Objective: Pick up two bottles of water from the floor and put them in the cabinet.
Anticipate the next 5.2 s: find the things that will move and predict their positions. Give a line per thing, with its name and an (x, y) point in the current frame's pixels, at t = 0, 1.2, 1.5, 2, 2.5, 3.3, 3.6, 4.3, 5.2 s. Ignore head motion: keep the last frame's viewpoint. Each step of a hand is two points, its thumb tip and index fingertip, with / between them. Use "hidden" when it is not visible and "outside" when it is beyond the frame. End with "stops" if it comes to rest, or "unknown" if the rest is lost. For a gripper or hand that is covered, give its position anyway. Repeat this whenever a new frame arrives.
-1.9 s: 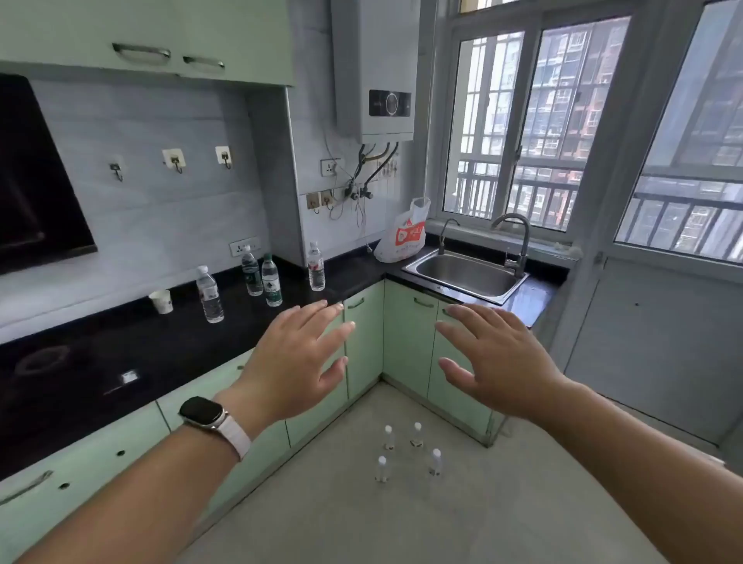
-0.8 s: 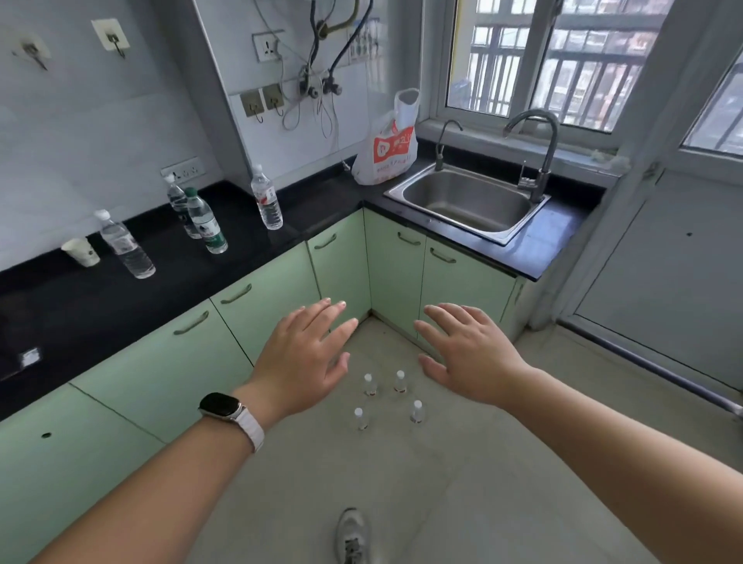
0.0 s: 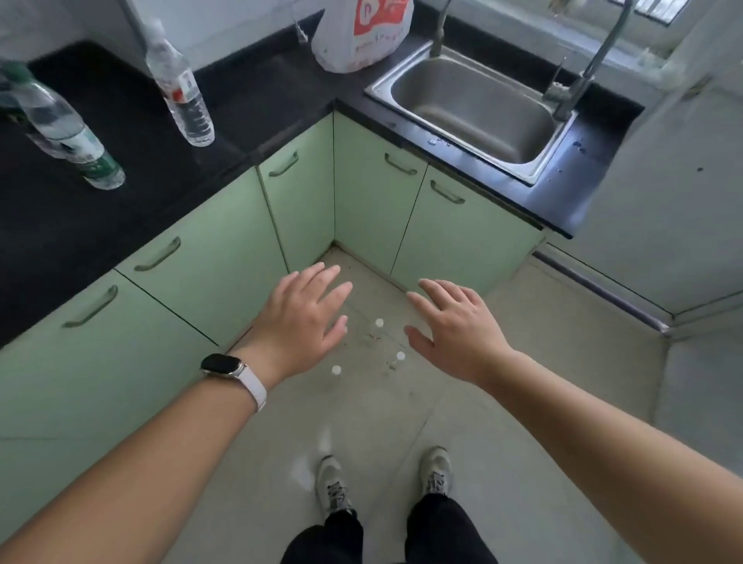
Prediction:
clear water bottle with white cap and red label: (338, 371) (338, 371) (338, 371) (339, 372) (343, 374) (288, 328) (224, 327) (148, 296) outside
clear water bottle with white cap and red label: (396, 361) (396, 361) (396, 361) (395, 359) (394, 359) (349, 316) (308, 304) (237, 240) outside
left hand: (339, 316)/(339, 287) (343, 376)/(331, 361) (345, 382)/(329, 367) (347, 377)/(333, 363) (352, 380)/(337, 364) (303, 337)/(275, 310) (247, 336)/(206, 299) (176, 292)/(124, 278) outside
right hand: (410, 328)/(416, 302) (393, 363)/(398, 344) (392, 366)/(404, 347) (390, 366)/(397, 350) (389, 366)/(396, 349) (342, 329)/(353, 297) (298, 319)/(310, 281) (228, 257)/(226, 210) outside

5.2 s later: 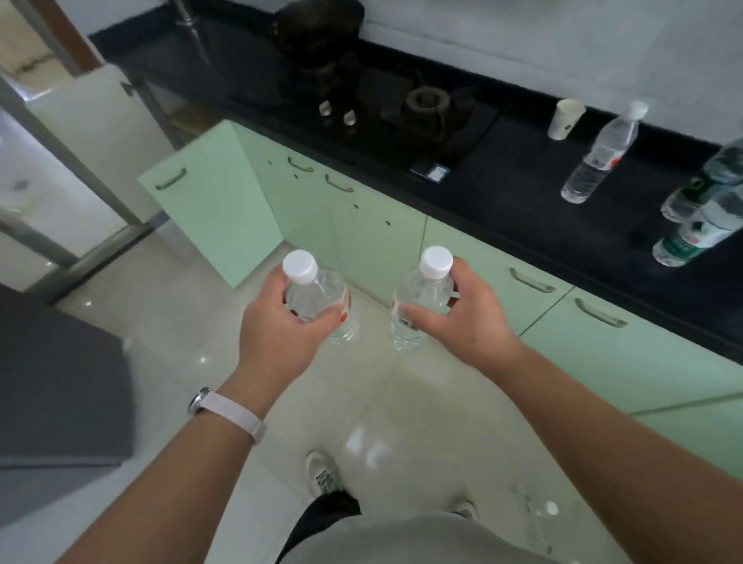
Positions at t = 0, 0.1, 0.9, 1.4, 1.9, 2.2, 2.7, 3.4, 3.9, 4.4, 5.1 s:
clear water bottle with white cap and red label: (322, 300) (255, 286) outside (17, 160) outside outside outside outside (10, 23) (46, 34) (127, 101)
clear water bottle with white cap and red label: (420, 300) (362, 286) (98, 225) (91, 139) (61, 117) (18, 107) outside (31, 45) (64, 34) (84, 46) (152, 112)
left hand: (344, 305)/(315, 273) (283, 292)/(256, 262) (48, 263)/(14, 245) (52, 175)/(17, 158) (18, 150)/outside outside outside outside (33, 44)/(30, 31) (70, 61)/(68, 44) (143, 113)/(141, 105)
right hand: (402, 308)/(424, 267) (347, 295)/(367, 254) (98, 236)/(104, 201) (84, 150)/(93, 124) (55, 127)/(68, 106) (17, 119)/(30, 97) outside (38, 60)/(43, 43) (71, 49)/(81, 37) (89, 60)/(109, 55) (154, 122)/(171, 116)

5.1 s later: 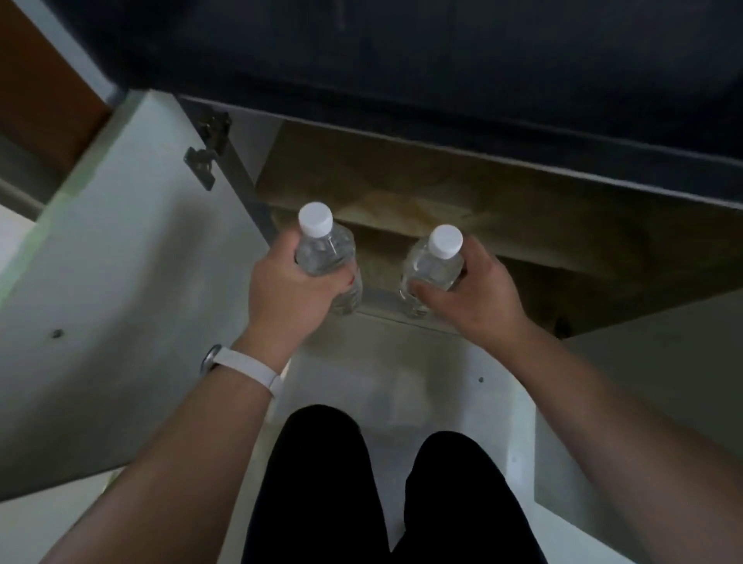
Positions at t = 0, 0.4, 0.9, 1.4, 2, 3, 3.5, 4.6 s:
clear water bottle with white cap and red label: (329, 259) (352, 255) (327, 188) (332, 169) (329, 164) (298, 146) (302, 160) (302, 160)
clear water bottle with white cap and red label: (431, 271) (430, 263) (399, 195) (392, 178) (393, 173) (356, 139) (354, 149) hidden
left hand: (356, 267)/(324, 239) (368, 250)/(338, 213) (343, 180)/(320, 148) (350, 160)/(324, 128) (351, 189)/(324, 167) (323, 169)/(293, 141) (325, 234)/(315, 201) unknown
right hand: (410, 286)/(439, 243) (414, 257)/(437, 220) (389, 185)/(414, 152) (378, 175)/(411, 132) (379, 204)/(404, 175) (342, 164)/(368, 135) (376, 211)/(385, 176) unknown

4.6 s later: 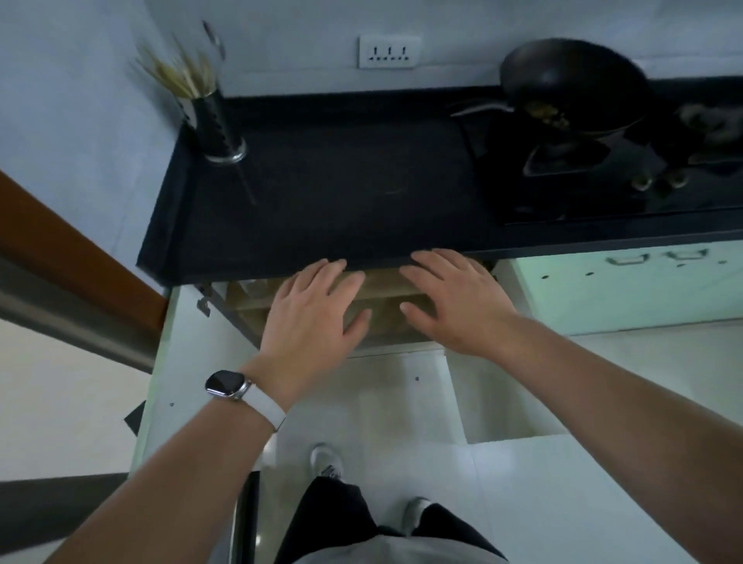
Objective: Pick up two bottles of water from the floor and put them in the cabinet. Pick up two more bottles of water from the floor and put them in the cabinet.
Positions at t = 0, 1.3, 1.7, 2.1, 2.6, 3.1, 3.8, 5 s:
left hand: (365, 311)/(355, 276) outside outside outside outside outside outside outside
right hand: (403, 303)/(404, 266) outside outside outside outside outside outside outside

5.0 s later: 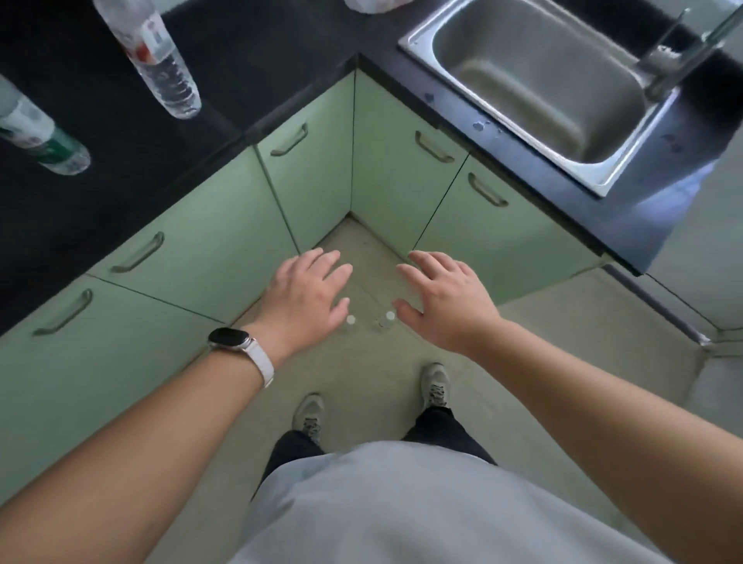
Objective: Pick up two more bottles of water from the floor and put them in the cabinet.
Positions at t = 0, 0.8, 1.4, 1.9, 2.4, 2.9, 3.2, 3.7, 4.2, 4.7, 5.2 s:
clear water bottle with white cap and red label: (351, 321) (351, 321) (351, 321) (350, 323) (350, 330) (342, 329) (337, 314) (312, 297) (287, 284) (132, 496) hidden
clear water bottle with white cap and red label: (384, 321) (384, 321) (384, 321) (387, 319) (388, 322) (380, 312) (377, 293) (382, 278) (391, 244) (273, 364) hidden
left hand: (340, 304)/(336, 277) (361, 322)/(350, 302) (357, 333)/(341, 318) (360, 327)/(346, 315) (360, 335)/(345, 325) (354, 335)/(338, 321) (350, 322)/(331, 301) (335, 311)/(305, 275) (328, 284)/(264, 245) (160, 474)/(33, 494) unknown
right hand: (397, 303)/(406, 274) (401, 312)/(403, 289) (385, 327)/(393, 304) (382, 329)/(391, 308) (385, 331)/(390, 315) (376, 323)/(381, 301) (374, 307)/(379, 280) (370, 294)/(384, 251) (379, 258)/(386, 189) (259, 388)/(217, 295) unknown

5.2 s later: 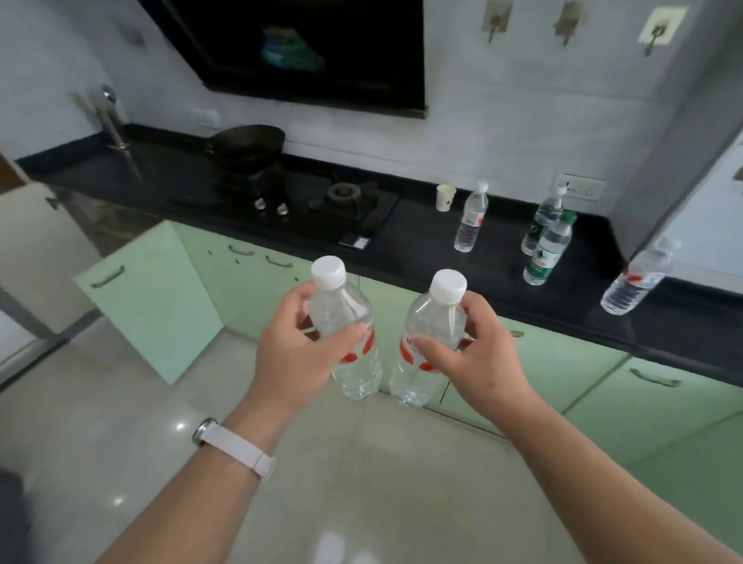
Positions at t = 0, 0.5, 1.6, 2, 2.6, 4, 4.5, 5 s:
clear water bottle with white cap and red label: (346, 331) (102, 325) (78, 242) outside outside outside outside (51, 209)
clear water bottle with white cap and red label: (428, 340) (214, 306) (143, 218) (70, 218) outside (1, 168) (6, 169) (81, 216)
left hand: (367, 330)/(335, 293) (127, 314)/(89, 282) (88, 237)/(46, 225) (2, 237)/outside outside outside outside (54, 212)/(60, 203)
right hand: (414, 343)/(436, 301) (195, 306)/(211, 259) (126, 214)/(127, 193) (50, 217)/(53, 191) outside outside/(5, 155) outside/(20, 160) (73, 214)/(96, 211)

